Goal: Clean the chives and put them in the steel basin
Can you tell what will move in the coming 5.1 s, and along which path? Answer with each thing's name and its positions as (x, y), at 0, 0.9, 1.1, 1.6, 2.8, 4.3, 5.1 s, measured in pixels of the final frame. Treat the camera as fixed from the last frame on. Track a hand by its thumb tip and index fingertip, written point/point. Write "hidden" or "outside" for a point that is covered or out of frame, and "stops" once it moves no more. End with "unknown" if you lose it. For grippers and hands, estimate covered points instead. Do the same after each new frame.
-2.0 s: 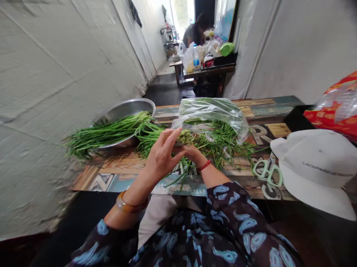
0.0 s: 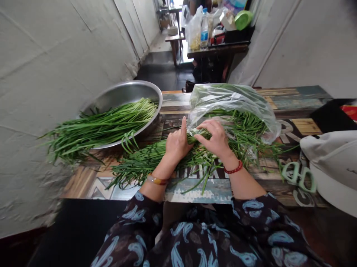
left hand: (191, 141)/(183, 118) (192, 146)/(188, 135) (192, 146)/(188, 138) (187, 142)/(185, 132) (186, 144)/(183, 136) (185, 137)/(180, 130) (190, 138)/(183, 131)
right hand: (197, 135)/(197, 130) (203, 129)/(203, 134) (195, 138)/(197, 131) (196, 136)/(190, 140) (193, 139)/(197, 137) (196, 133)/(196, 134) (201, 132)/(199, 133)

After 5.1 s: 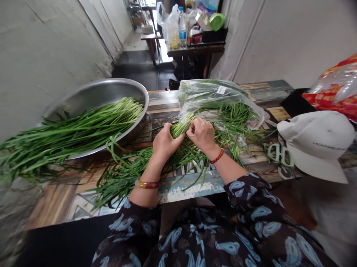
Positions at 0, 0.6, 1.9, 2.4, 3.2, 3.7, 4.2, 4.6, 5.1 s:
bunch of green chives: (155, 153) (157, 154) (163, 146) (160, 150) (160, 151) (157, 153) stops
left hand: (183, 134)/(174, 128) (186, 136)/(179, 131) (183, 121)/(184, 125) (186, 123)/(187, 127) (186, 121)/(187, 126) (187, 126)/(185, 129) (182, 134)/(179, 133) (183, 130)/(181, 131) (183, 138)/(179, 138)
right hand: (192, 127)/(191, 129) (197, 125)/(196, 127) (192, 126)/(194, 130) (193, 127)/(192, 126) (190, 133)/(188, 136) (199, 122)/(196, 126) (192, 128)/(192, 117) (189, 132)/(192, 116) (189, 132)/(190, 118)

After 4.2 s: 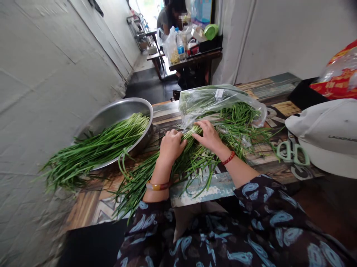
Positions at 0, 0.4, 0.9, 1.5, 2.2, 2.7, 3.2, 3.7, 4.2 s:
left hand: (185, 140)/(183, 139) (186, 136)/(185, 138) (186, 144)/(183, 145) (172, 147)/(173, 147) (177, 151)/(176, 152) (178, 143)/(177, 146) (183, 140)/(181, 134) (186, 142)/(187, 143) (186, 143)/(186, 141)
right hand: (194, 134)/(194, 124) (193, 138)/(194, 122) (193, 138)/(193, 124) (193, 139)/(193, 123) (200, 129)/(196, 123) (199, 132)/(196, 128) (198, 134)/(199, 134) stops

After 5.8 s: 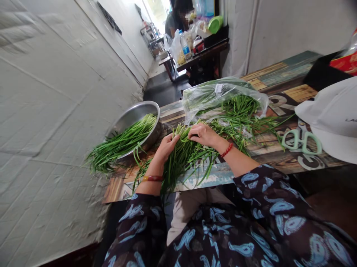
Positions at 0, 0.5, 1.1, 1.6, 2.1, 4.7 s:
bunch of green chives: (175, 154) (175, 152) (177, 149) stops
left hand: (181, 135)/(183, 138) (188, 146)/(184, 140) (183, 133)/(184, 128) (195, 131)/(190, 129) (195, 132)/(193, 132) (193, 137)/(191, 128)
right hand: (191, 139)/(189, 141) (202, 120)/(197, 119) (201, 126)/(200, 127) (199, 126)/(199, 128) (203, 123)/(200, 122) (207, 120)/(205, 120)

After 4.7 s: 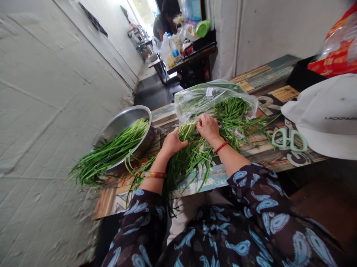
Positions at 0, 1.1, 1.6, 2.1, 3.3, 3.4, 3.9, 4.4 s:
bunch of green chives: (173, 153) (167, 156) (166, 156) (166, 155) (166, 144) (167, 145) (166, 145) (164, 148)
loose chive trimmings: (202, 156) (202, 156) (202, 156) (202, 156) (228, 136) (230, 135) (229, 139) (208, 132)
left hand: (187, 142)/(185, 132) (188, 148)/(189, 138) (189, 149)/(185, 135) (179, 150)/(179, 137) (180, 140)/(183, 125) (182, 139)/(183, 125) (184, 138)/(181, 125) (185, 141)/(182, 126)
right hand: (201, 123)/(199, 123) (205, 123)/(205, 123) (211, 111)/(210, 107) (209, 110)/(209, 105) (180, 160)/(180, 161) (193, 144)/(191, 146) (212, 129)/(213, 133) (209, 135)/(210, 136)

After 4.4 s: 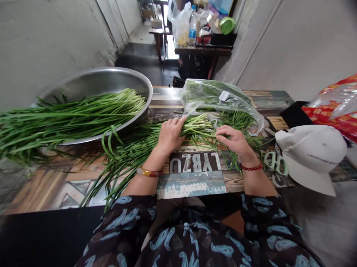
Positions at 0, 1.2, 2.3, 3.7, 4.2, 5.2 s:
bunch of green chives: (156, 136) (148, 139) (152, 138) stops
left hand: (183, 136)/(185, 118) (181, 126)/(182, 128) (192, 133)/(190, 142) (188, 131)/(188, 136) stops
right hand: (216, 137)/(215, 139) (199, 125)/(196, 124) (195, 129)/(195, 130) (213, 114)/(210, 120) (197, 128)/(196, 126) (203, 121)/(203, 124)

